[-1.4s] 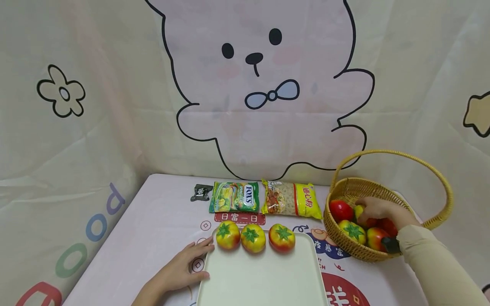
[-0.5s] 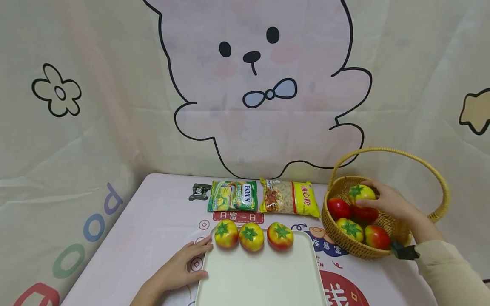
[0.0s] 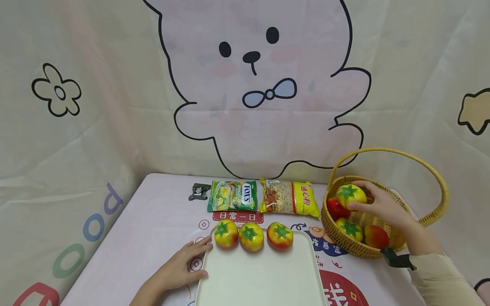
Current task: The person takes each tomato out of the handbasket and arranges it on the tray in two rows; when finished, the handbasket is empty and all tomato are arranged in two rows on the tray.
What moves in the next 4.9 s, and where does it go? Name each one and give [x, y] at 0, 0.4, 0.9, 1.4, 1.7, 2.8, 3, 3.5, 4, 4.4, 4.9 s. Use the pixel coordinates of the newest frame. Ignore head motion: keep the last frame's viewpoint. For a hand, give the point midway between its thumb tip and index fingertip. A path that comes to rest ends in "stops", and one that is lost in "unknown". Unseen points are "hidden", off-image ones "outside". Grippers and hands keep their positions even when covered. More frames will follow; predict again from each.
yellow-red tomato with green top: [351, 196] [337, 207] [321, 222] [310, 231] [306, 234] [301, 238] stops
right hand: [357, 195] [343, 205] [327, 221] [315, 229] [312, 232] [306, 237] [307, 237] [307, 236] [310, 232] [323, 227] [359, 205]

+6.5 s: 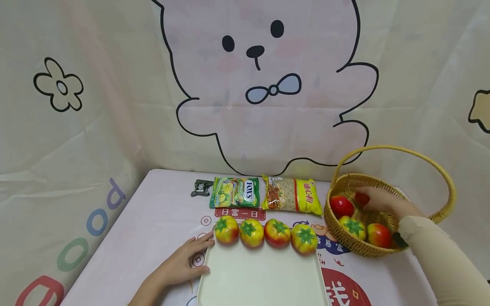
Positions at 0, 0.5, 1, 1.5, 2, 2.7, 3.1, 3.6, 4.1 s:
yellow-red tomato with green top: [363, 198] [369, 200] [374, 202] [374, 201] [363, 192] [333, 204] [306, 223] [269, 245] [240, 259]
right hand: [364, 202] [368, 199] [376, 200] [379, 200] [366, 191] [342, 204] [315, 222] [277, 242] [246, 255]

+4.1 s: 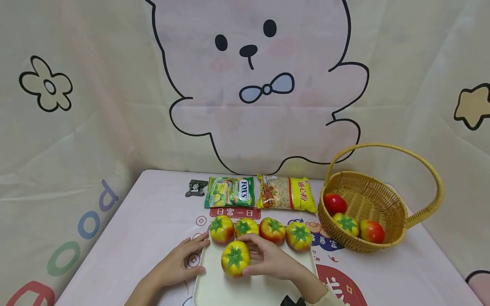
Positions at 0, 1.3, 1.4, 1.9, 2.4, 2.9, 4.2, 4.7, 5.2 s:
yellow-red tomato with green top: [236, 258] [221, 266] stops
right hand: [242, 254] [226, 264] [226, 263] [227, 264] [228, 263] [233, 260] [341, 182] [342, 186] [338, 197]

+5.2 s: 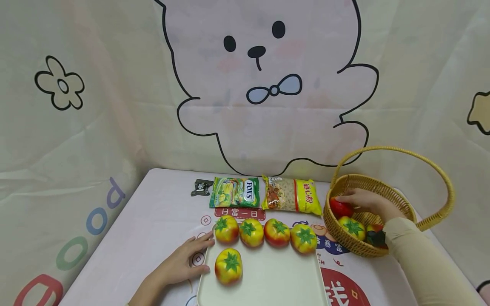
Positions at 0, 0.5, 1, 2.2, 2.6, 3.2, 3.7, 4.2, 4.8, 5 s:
yellow-red tomato with green top: [341, 207] [341, 209] [344, 203] [314, 221] [291, 242] [267, 259] [256, 267] [252, 269] stops
right hand: [344, 200] [345, 205] [347, 200] [318, 218] [294, 239] [270, 256] [259, 266] [254, 268] stops

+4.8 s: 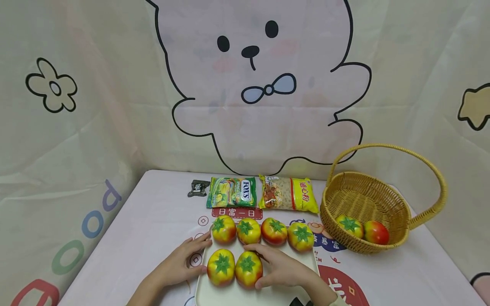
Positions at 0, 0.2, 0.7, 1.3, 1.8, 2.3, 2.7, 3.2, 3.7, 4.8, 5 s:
yellow-red tomato with green top: [349, 227] [349, 227] [349, 227] [349, 227] [349, 227] [349, 227] [348, 224] [347, 223] [348, 218] [344, 210] [341, 212]
right hand: [250, 267] [250, 268] [259, 260] [304, 229] [347, 216] [355, 218] [352, 223] [351, 224] [350, 220] [346, 209] [342, 211]

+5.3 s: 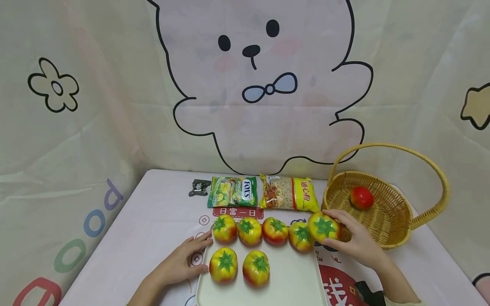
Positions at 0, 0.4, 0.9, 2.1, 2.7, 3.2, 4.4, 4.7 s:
yellow-red tomato with green top: [324, 228] [310, 242] [295, 257] [281, 267] stops
right hand: [327, 227] [313, 240] [297, 254] [282, 266] [282, 264] [283, 262] [351, 184] [350, 181]

